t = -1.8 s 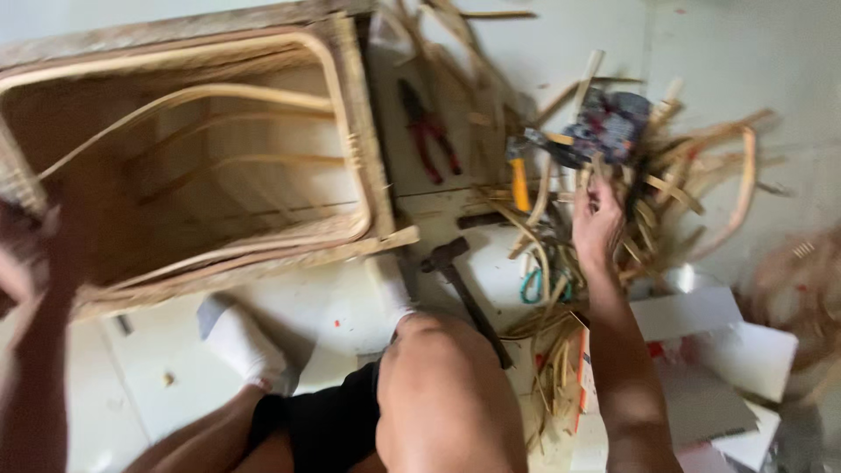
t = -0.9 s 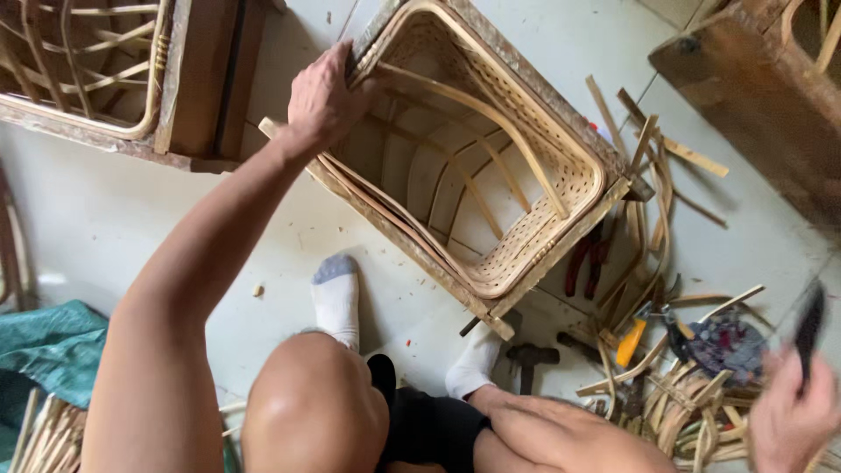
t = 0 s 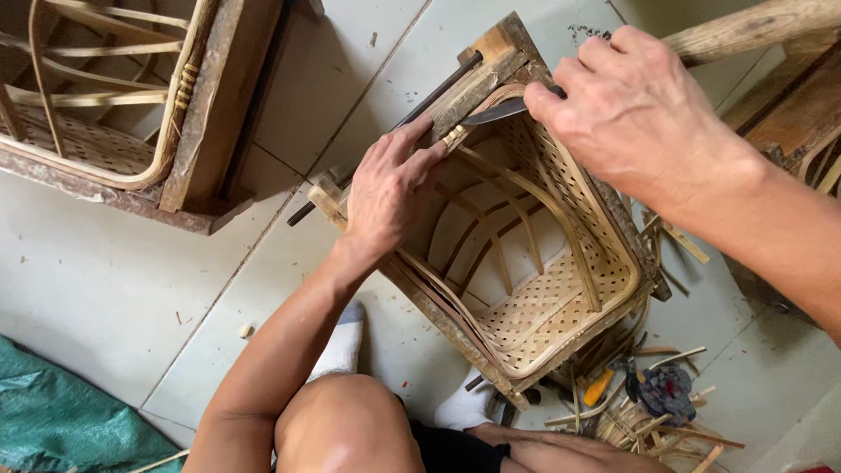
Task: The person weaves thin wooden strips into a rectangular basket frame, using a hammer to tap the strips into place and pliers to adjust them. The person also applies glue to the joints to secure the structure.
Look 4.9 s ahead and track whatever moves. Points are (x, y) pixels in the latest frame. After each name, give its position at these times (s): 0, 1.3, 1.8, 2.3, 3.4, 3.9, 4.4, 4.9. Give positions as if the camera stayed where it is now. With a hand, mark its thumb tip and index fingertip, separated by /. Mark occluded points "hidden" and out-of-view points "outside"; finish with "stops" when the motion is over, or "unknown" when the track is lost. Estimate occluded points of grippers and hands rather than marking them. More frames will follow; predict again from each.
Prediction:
woven basket in wooden mold: (506, 223) (503, 244) (503, 254) (465, 232) (480, 262) stops
knife with dark blade: (552, 95) (541, 121) (676, 127) (619, 358) hidden (608, 353) (612, 352) (688, 223)
thin wooden strip: (549, 204) (549, 204) (549, 204) (549, 204) (663, 383) hidden hidden hidden
left hand: (431, 172)/(441, 147) (427, 183)/(439, 145) (451, 183)/(428, 136) (434, 116)/(436, 103) (479, 152)/(481, 128) (486, 168)/(498, 164) (463, 157)/(468, 155) (479, 154)/(479, 143)
right hand: (571, 102)/(553, 89) (565, 137)/(558, 108) (687, 174)/(675, 158) (619, 351)/(628, 344) (765, 292)/(750, 267) (616, 369)/(617, 366) (611, 355)/(615, 351) (651, 207)/(632, 199)

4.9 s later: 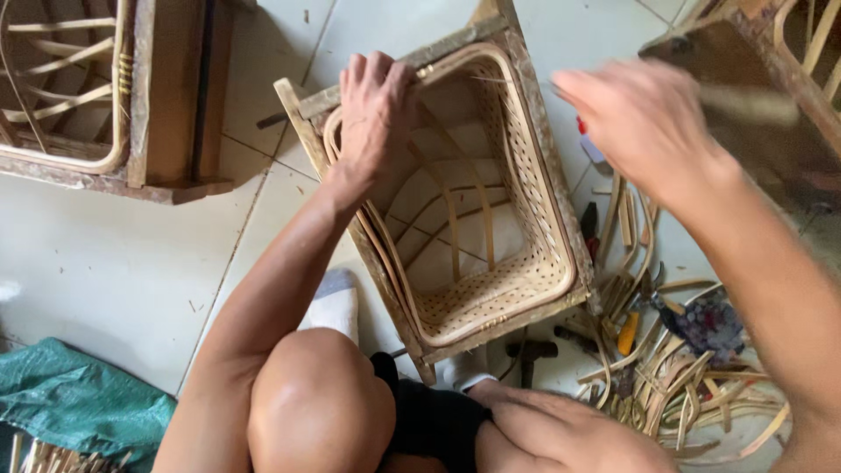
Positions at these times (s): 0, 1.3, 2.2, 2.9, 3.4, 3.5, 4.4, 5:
woven basket in wooden mold: (447, 197) (441, 204) (436, 182) (439, 184) (454, 195) (457, 196) (453, 203) (455, 195)
knife with dark blade: (631, 95) (474, 22) outside (580, 157) (632, 244) (635, 255) (638, 275) (638, 275)
left hand: (412, 91)/(406, 78) (408, 98)/(403, 78) (395, 109)/(410, 59) (407, 102)/(412, 61) (421, 105)/(418, 67) (423, 105)/(423, 67) (423, 98)/(427, 71) (427, 96)/(434, 68)
right hand: (583, 87)/(566, 88) (485, 28)/(490, 32) (482, 19)/(481, 16) (705, 10)/(710, 25) (617, 252)/(643, 225) (620, 262)/(650, 239) (501, 76)/(467, 91) (483, 53)/(468, 75)

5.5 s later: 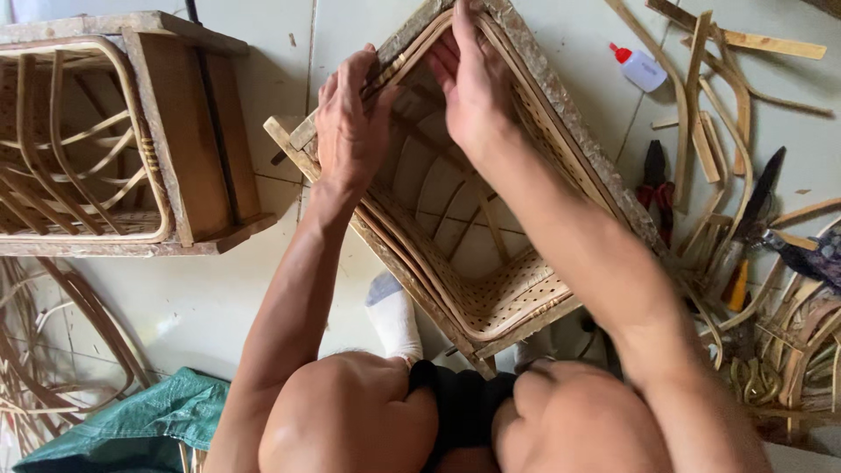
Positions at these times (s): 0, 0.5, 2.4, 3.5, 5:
woven basket in wooden mold: (453, 184) (452, 185) (456, 183) (441, 171) (421, 160)
thin wooden strip: hidden hidden hidden (532, 167) (468, 115)
left hand: (393, 91)/(370, 59) (361, 98)/(366, 92) (387, 82)/(388, 67) (382, 71)/(410, 42) (291, 211)/(277, 204)
right hand: (463, 11)/(465, 32) (833, 304)/outside unknown

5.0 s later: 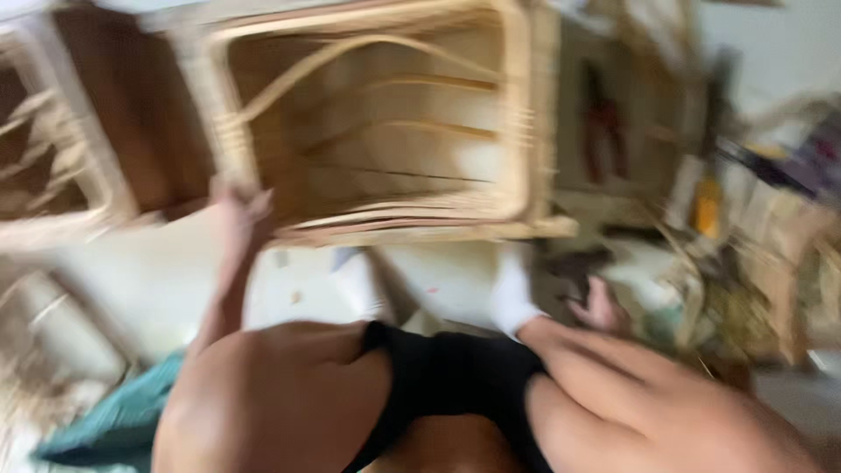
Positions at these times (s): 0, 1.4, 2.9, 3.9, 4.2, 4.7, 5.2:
woven basket in wooden mold: (374, 125) (436, 119) (356, 125) (347, 115) (340, 117) (363, 128) (380, 129)
hammer: (581, 273) (322, 215) (499, 224) (585, 248) (585, 269) stops
left hand: (250, 186)/(237, 181) (293, 171)/(262, 166) (276, 152)/(242, 115) (363, 239)/(366, 200) (361, 245)/(371, 206) (328, 225)/(301, 171) (251, 172)/(221, 151)
right hand: (561, 258)/(575, 265) (324, 148)/(311, 179) (482, 238)/(472, 214) (581, 237)/(587, 231) (593, 13)/(594, 4) unknown

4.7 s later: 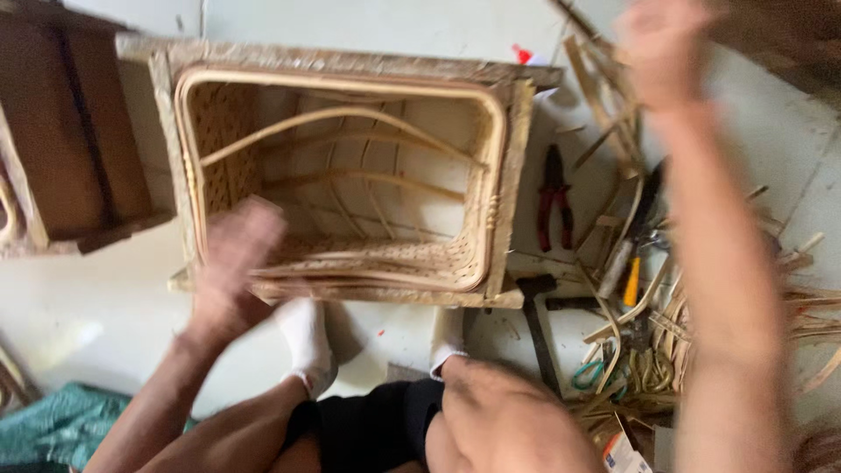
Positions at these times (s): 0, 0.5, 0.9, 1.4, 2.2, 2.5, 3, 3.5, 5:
woven basket in wooden mold: (342, 177) (355, 170) (363, 177) (341, 168) (312, 173) (311, 169) (319, 163) (357, 183) (362, 162)
thin wooden strip: hidden (391, 135) (346, 134) (348, 153) (333, 181) stops
thin wooden strip: hidden hidden hidden hidden hidden (625, 91) (760, 144) (161, 149) (272, 110)
left hand: (293, 271)/(272, 220) (209, 200)/(174, 174) (203, 197)/(166, 171) (186, 206)/(160, 173) (193, 223)/(128, 185) (192, 238)/(166, 215) (204, 238)/(180, 216) (209, 226)/(167, 202) (217, 230)/(170, 189)

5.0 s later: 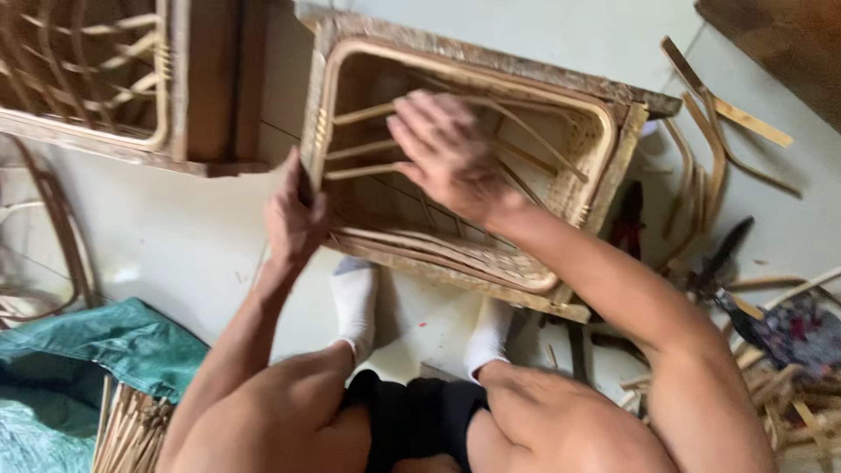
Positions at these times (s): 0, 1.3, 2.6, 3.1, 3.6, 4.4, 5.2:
woven basket in wooden mold: (467, 164) (433, 167) (441, 168) (446, 160) (428, 152) (429, 153) (453, 155)
thin wooden strip: (467, 101) (507, 119) stops
thin wooden strip: hidden (751, 104) (576, 242) (574, 206) (581, 210) (599, 186) (599, 186)
thin wooden strip: hidden hidden hidden hidden hidden (720, 140) (674, 235)
left hand: (320, 194)/(292, 146) (524, 112)/(493, 53) (454, 291)/(471, 264) (457, 291)/(452, 260) (521, 110)/(577, 84) (508, 86)/(488, 51) (456, 283)/(467, 246)
right hand: (403, 161)/(406, 115) (771, 91)/(779, 77) (610, 141)/(616, 115) (566, 127)/(574, 103) (558, 129)/(565, 108) (706, 140)/(718, 127) (761, 119)/(727, 119)

